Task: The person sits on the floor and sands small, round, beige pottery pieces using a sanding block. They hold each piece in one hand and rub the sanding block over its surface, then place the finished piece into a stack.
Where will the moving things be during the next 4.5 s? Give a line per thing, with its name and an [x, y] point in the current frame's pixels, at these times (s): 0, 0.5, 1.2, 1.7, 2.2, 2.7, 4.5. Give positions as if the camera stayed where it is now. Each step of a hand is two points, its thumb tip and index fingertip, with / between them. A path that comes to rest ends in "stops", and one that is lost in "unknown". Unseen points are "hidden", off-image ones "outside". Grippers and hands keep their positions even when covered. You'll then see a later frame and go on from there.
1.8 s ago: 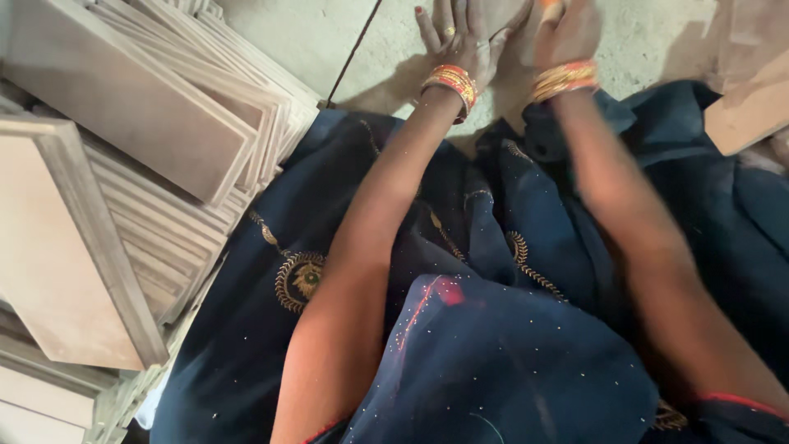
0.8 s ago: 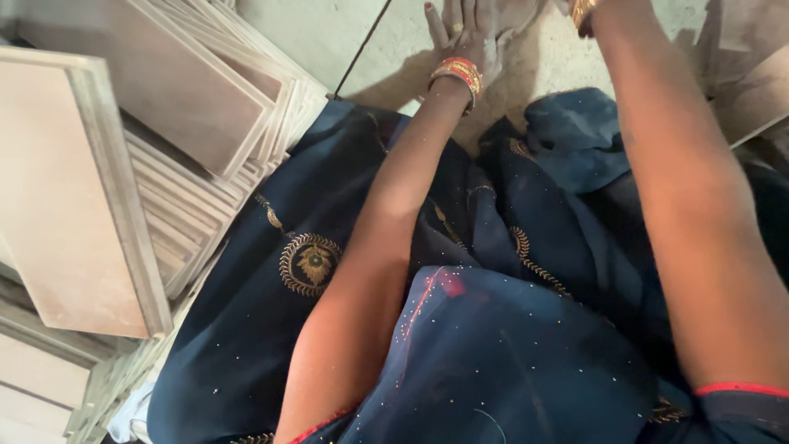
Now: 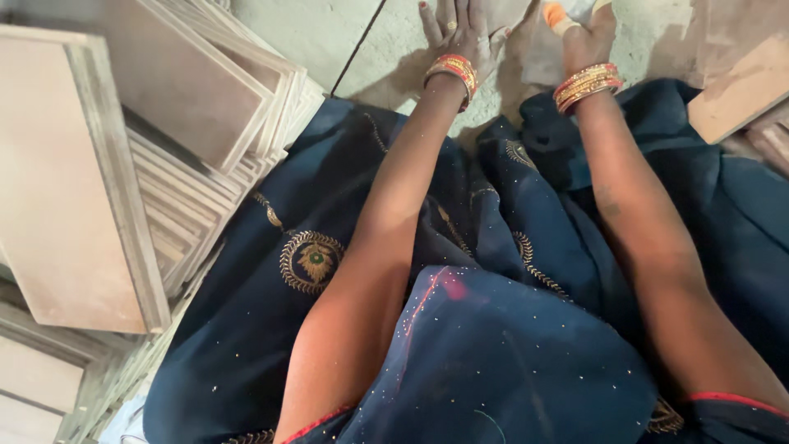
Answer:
round beige pottery disc: [503, 9] [501, 25] [500, 20] [498, 3] outside hidden outside
grey rectangular sanding block: [557, 37] [568, 33] [561, 28] [546, 35] [577, 10] [499, 11] [544, 15]
left hand: [507, 29]/outside [505, 46]/[475, 6] [497, 43]/outside [502, 27]/outside [473, 24]/outside [473, 34]/outside outside
right hand: outside [569, 26]/[577, 18] [548, 31]/[543, 28] [553, 38]/[558, 30] [572, 11]/[584, 5] [504, 41]/[505, 30] outside

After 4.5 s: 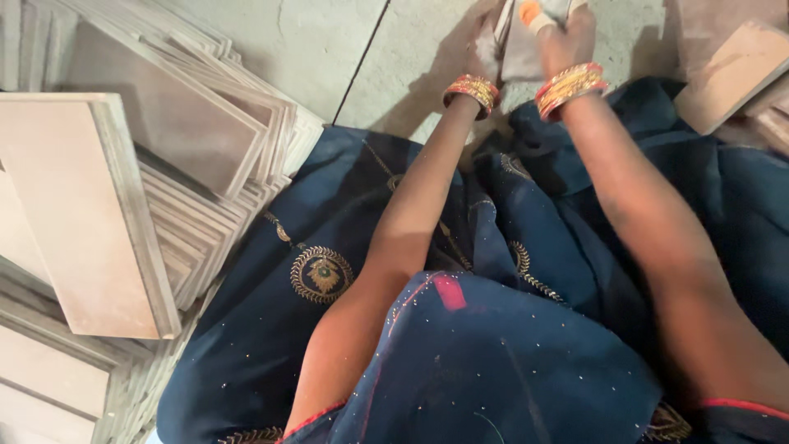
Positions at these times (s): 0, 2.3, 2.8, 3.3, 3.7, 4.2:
round beige pottery disc: [503, 21] outside outside outside outside outside
grey rectangular sanding block: [535, 35] outside outside outside outside outside
left hand: [513, 16]/outside [442, 45]/[445, 16] outside outside outside outside
right hand: [533, 10]/[548, 6] outside outside outside outside outside

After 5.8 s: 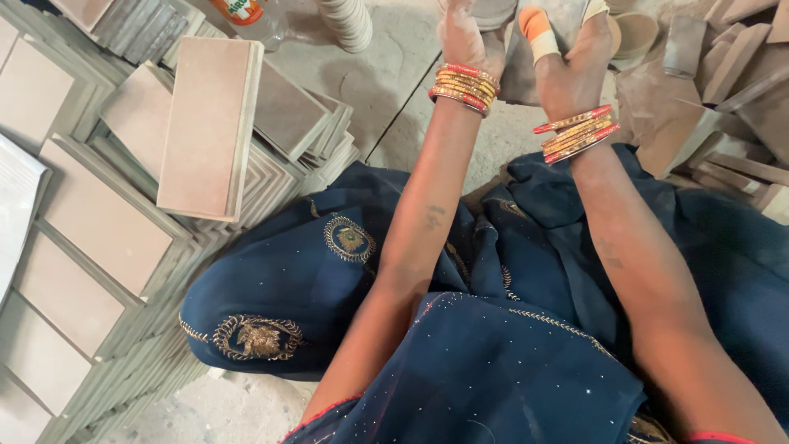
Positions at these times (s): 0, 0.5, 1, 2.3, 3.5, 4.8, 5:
round beige pottery disc: hidden hidden [493, 11] [490, 31] [500, 5] [504, 12] [499, 7]
grey rectangular sanding block: [546, 39] [559, 35] [558, 39] [567, 45] [575, 38] [602, 16] [591, 26]
right hand: [538, 26]/[564, 25] [565, 18]/outside [554, 21]/[568, 8] [557, 52]/[589, 17] [566, 47]/[604, 29] [586, 16]/outside [581, 15]/outside

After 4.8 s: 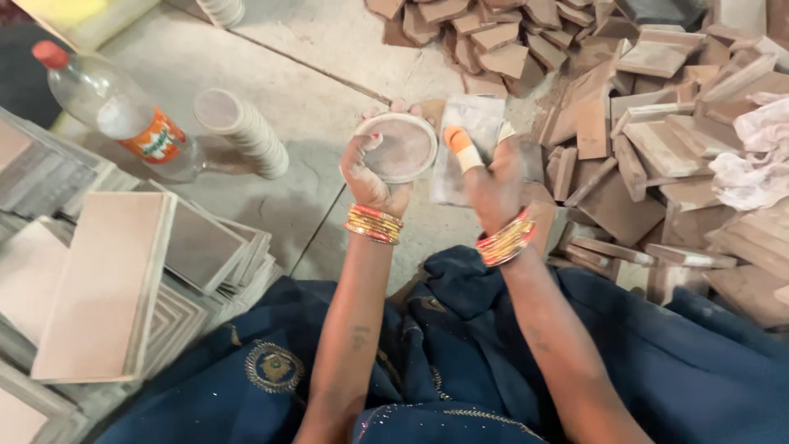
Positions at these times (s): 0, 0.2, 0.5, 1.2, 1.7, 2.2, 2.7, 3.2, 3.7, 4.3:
round beige pottery disc: [396, 148] [391, 145] [407, 146] [382, 156] [395, 161] [397, 164] [396, 160] [401, 161] [373, 160] [364, 166]
grey rectangular sanding block: [469, 148] [462, 156] [481, 150] [447, 171] [460, 164] [459, 166] [458, 164] [446, 169] [444, 165] [432, 170]
left hand: [376, 135]/[378, 108] [373, 125]/[378, 100] [370, 125]/[390, 123] [361, 141]/[365, 123] [374, 151]/[376, 126] [377, 148]/[385, 130] [372, 145]/[383, 123] [380, 142]/[393, 123] [333, 147]/[374, 121] [323, 153]/[355, 132]
right hand: [458, 148]/[469, 131] [453, 149]/[470, 129] [470, 147]/[486, 145] [443, 170]/[453, 157] [453, 167]/[468, 158] [449, 164]/[458, 145] [446, 161]/[459, 149] [438, 159]/[442, 140] [433, 153]/[436, 143] [419, 162]/[420, 149]

